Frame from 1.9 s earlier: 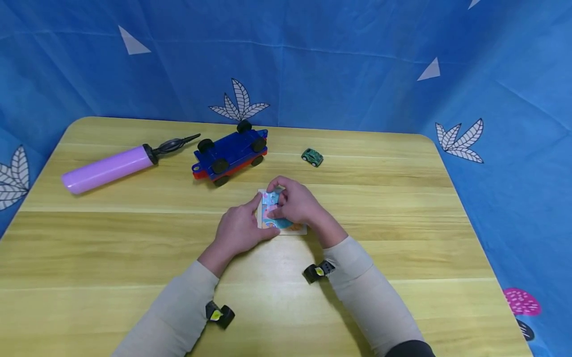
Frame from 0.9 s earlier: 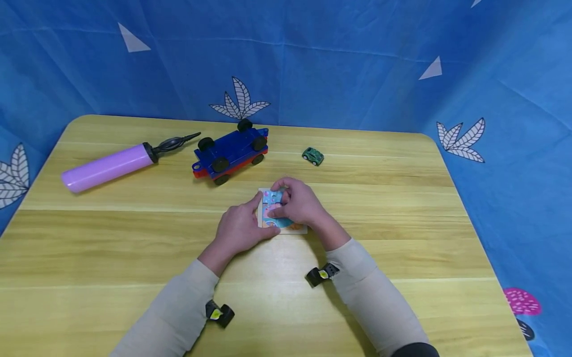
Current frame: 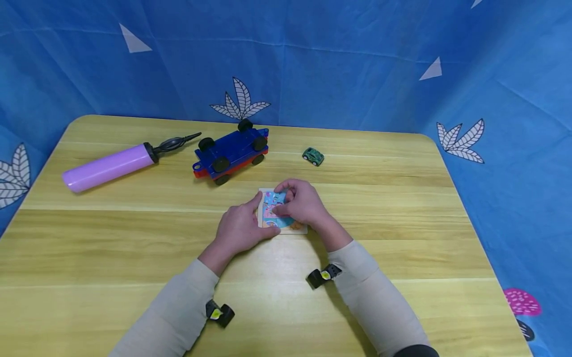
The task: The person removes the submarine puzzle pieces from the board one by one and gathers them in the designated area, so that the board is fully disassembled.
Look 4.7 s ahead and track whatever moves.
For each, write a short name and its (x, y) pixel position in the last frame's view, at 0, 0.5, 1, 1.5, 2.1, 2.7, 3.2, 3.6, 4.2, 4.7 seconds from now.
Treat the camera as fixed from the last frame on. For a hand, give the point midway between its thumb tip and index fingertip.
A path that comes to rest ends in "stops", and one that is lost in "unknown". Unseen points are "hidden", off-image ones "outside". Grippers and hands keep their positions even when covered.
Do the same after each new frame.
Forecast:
blue puzzle piece with pink marks: (271, 198) (269, 199) (270, 201) (283, 200) (308, 197) (323, 191) stops
right hand: (276, 201) (274, 202) (276, 201) (288, 203) (313, 198) (328, 193) (327, 193) (328, 193) (330, 191) (322, 193)

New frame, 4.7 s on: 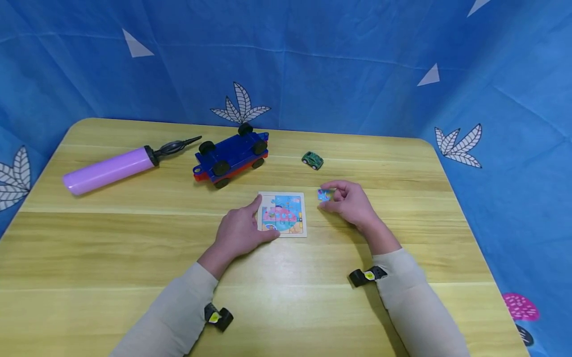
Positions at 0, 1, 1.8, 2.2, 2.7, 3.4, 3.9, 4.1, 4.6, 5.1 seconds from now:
right hand: (321, 196) (286, 202) (275, 207) (276, 208) (276, 208) (277, 207) (283, 202) stops

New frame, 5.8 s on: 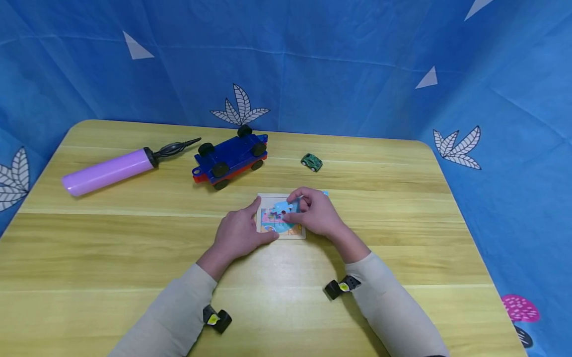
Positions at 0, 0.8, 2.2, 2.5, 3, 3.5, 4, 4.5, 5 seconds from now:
light blue puzzle piece with two tabs: (284, 208) (304, 209) (343, 198) stops
right hand: (288, 209) (312, 211) (348, 200) (346, 198) (347, 199) (345, 199) (346, 198) (324, 203) (301, 208)

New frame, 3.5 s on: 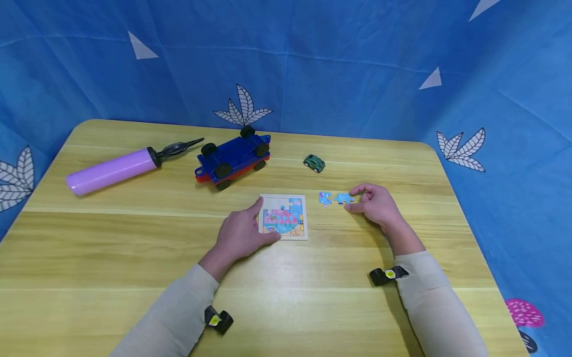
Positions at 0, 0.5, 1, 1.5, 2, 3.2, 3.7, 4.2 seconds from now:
right hand: (348, 200) (348, 200) (327, 204) (303, 209) (294, 209) stops

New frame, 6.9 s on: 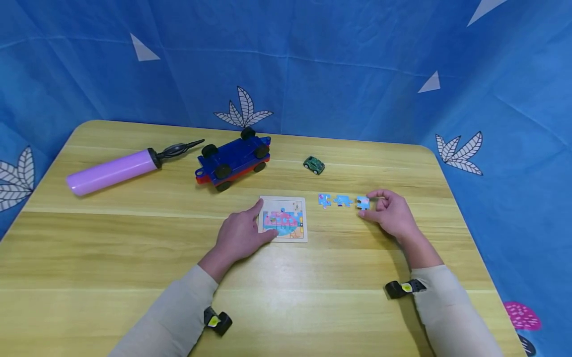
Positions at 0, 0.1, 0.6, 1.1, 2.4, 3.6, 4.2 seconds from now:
right hand: (363, 205) (363, 203) (361, 203) (361, 204) (326, 205) (278, 216) (277, 220)

